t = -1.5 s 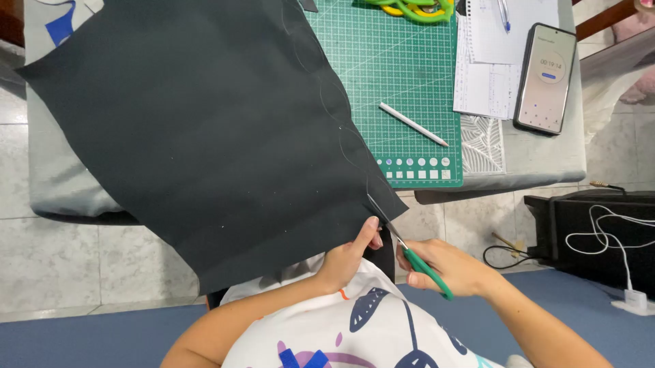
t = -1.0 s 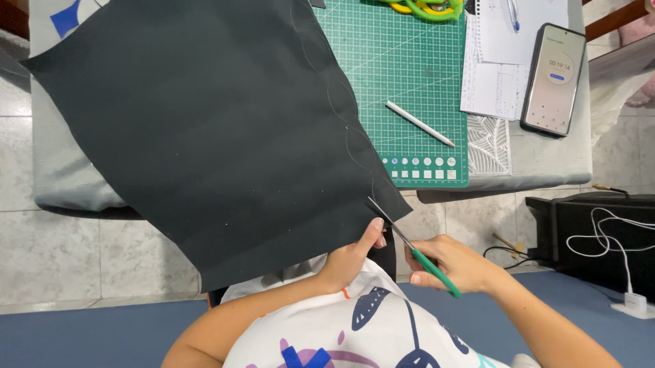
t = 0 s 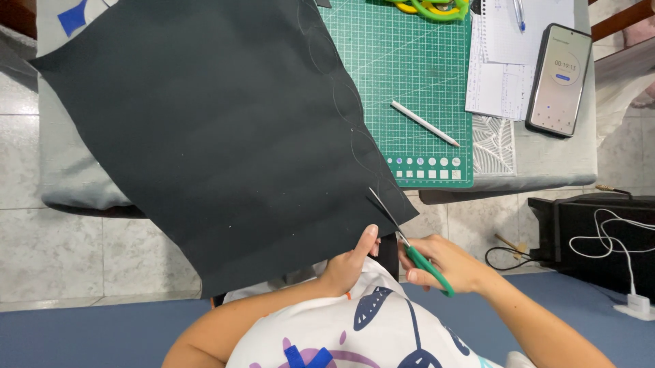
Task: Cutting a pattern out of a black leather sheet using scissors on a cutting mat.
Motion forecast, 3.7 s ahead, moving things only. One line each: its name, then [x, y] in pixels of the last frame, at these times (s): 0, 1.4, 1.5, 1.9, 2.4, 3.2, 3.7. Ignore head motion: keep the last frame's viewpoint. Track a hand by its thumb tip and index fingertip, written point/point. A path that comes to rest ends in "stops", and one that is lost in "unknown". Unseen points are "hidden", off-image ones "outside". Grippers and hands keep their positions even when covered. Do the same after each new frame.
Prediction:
green-handled scissors: [405, 242] [398, 240] [398, 239] [396, 228] [389, 218] [377, 207] [365, 197]
large black leather sheet: [220, 135] [227, 130] [226, 130] [227, 129] [229, 127] [232, 124] [230, 117]
left hand: [371, 227]/[373, 255] [375, 241]/[392, 250] [377, 241]/[395, 266] [377, 247]/[399, 253] [375, 249]/[393, 263] [372, 251]/[383, 261] [362, 256]/[360, 282]
right hand: [402, 278]/[415, 273] [385, 267]/[402, 272] [385, 269]/[402, 273] [385, 259]/[398, 263] [379, 250]/[401, 256] [367, 235]/[373, 240] [351, 220]/[360, 230]

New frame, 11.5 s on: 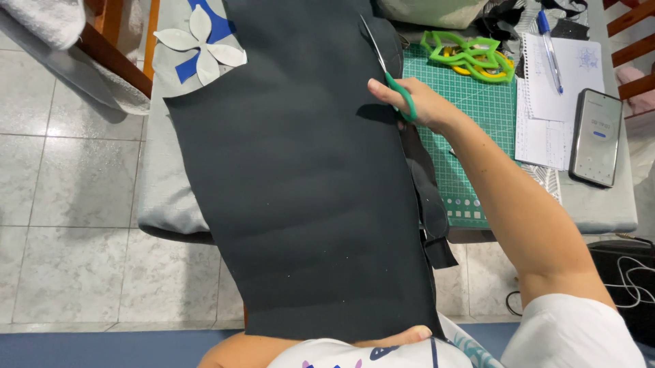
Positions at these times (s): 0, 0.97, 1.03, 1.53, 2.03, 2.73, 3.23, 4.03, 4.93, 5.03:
green-handled scissors: [386, 72] [382, 53] [381, 52] [379, 44] [373, 36] [408, 38] outside [472, 185] outside outside
large black leather sheet: hidden hidden hidden hidden [302, 134] [294, 131] [294, 125] [313, 171] [306, 123] [312, 118]
black leather strip with traced pattern: [425, 179] [425, 179] [425, 179] [425, 179] [425, 179] [425, 179] [425, 179] [434, 193] [412, 113] [409, 105]
right hand: [370, 85]/[383, 108] [367, 63]/[391, 85] [367, 63]/[382, 90] [361, 55]/[380, 80] [354, 49]/[390, 64] [391, 69]/[403, 65] [407, 28]/[440, 20] [481, 231]/[470, 211] [391, 3]/[416, 28] [409, 35]/[440, 36]

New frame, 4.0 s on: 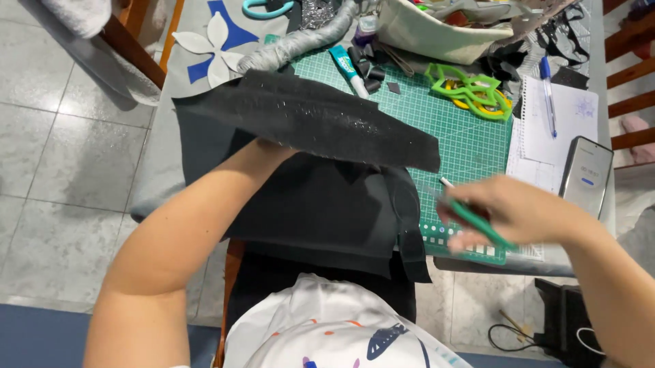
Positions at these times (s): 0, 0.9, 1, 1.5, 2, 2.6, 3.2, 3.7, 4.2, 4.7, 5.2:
green-handled scissors: [452, 205] [421, 12] [424, 24] [468, 110] [422, 72] [416, 72] [403, 73] [387, 70] [389, 74] [429, 96] [643, 175]
large black leather sheet: [307, 174] [306, 129] [312, 126] [314, 137] [309, 133] [307, 126] [307, 129] [311, 133] [312, 137] [297, 126] [297, 126]
black leather strip with traced pattern: [406, 204] [390, 134] [390, 128] [375, 106] [353, 87] [338, 70] [336, 70] [344, 88] [346, 92] [384, 150] [542, 266]
left hand: [369, 143]/[366, 142] [368, 48]/[363, 56] [367, 47]/[350, 52] [373, 77]/[372, 84] [369, 71]/[371, 80] [363, 70]/[355, 83] [362, 74]/[343, 87] [364, 79]/[370, 86] [370, 86]/[374, 92] [402, 157]/[398, 129] [420, 305]/[447, 290]
right hand: [454, 248]/[449, 229] [395, 29]/[418, 54] [409, 59]/[438, 64] [475, 139]/[492, 145] [435, 101]/[455, 100] [432, 103]/[446, 96] [420, 103]/[433, 99] [404, 89]/[415, 99] [397, 100]/[414, 105] [415, 133]/[421, 133] outside

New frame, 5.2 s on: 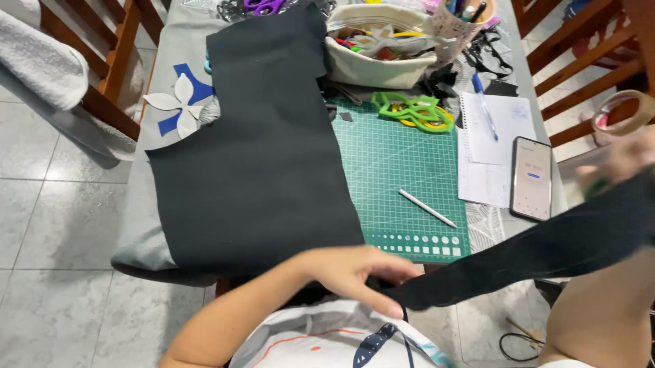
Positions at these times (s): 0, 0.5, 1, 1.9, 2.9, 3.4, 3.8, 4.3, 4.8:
green-handled scissors: [597, 187] [587, 203] [484, 192] [481, 202] [453, 210] [455, 245] [422, 271] [417, 264] [419, 264]
black leather strip with traced pattern: [491, 268] [370, 149] [322, 179] [309, 190] [312, 198] [311, 197] [312, 198] [315, 199] [315, 203]
left hand: [396, 314]/[423, 300] [241, 123]/[247, 131] [338, 210]/[364, 139] [410, 212]/[402, 232] [420, 221]/[396, 223] [405, 223]/[379, 198] [406, 218]/[389, 224] [409, 224]/[409, 239] [408, 230]/[402, 231]
right hand: [616, 175]/[608, 168] [548, 224]/[555, 210] [453, 201]/[451, 200] [469, 215]/[478, 213] [421, 226]/[422, 226] [442, 270]/[426, 267] [416, 303]/[406, 295] stops

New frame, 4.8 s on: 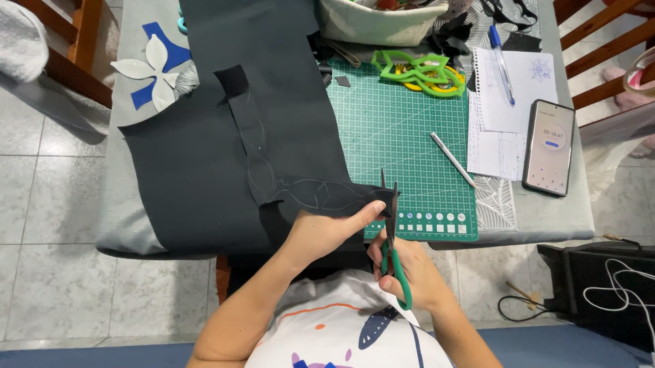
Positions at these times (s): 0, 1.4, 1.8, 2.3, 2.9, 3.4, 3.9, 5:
green-handled scissors: [390, 239] [392, 242] [394, 242] [389, 230] [391, 225] [438, 201] [425, 180] [398, 182]
black leather strip with traced pattern: [273, 188] [276, 194] [276, 188] [277, 210] [277, 207] [272, 183] [256, 165] [273, 185]
left hand: [377, 205]/[372, 205] [380, 212]/[357, 231] [382, 199]/[379, 202] [392, 198]/[385, 206] [391, 202]/[384, 213] [398, 175]/[389, 175] [367, 175]/[366, 161] [354, 195]/[347, 197]
right hand: [383, 282]/[381, 268] [380, 277]/[387, 272] [383, 276]/[386, 271] [370, 267]/[374, 258] [363, 257]/[372, 260] [414, 212]/[410, 225] [393, 198]/[394, 201] [364, 202]/[367, 199]

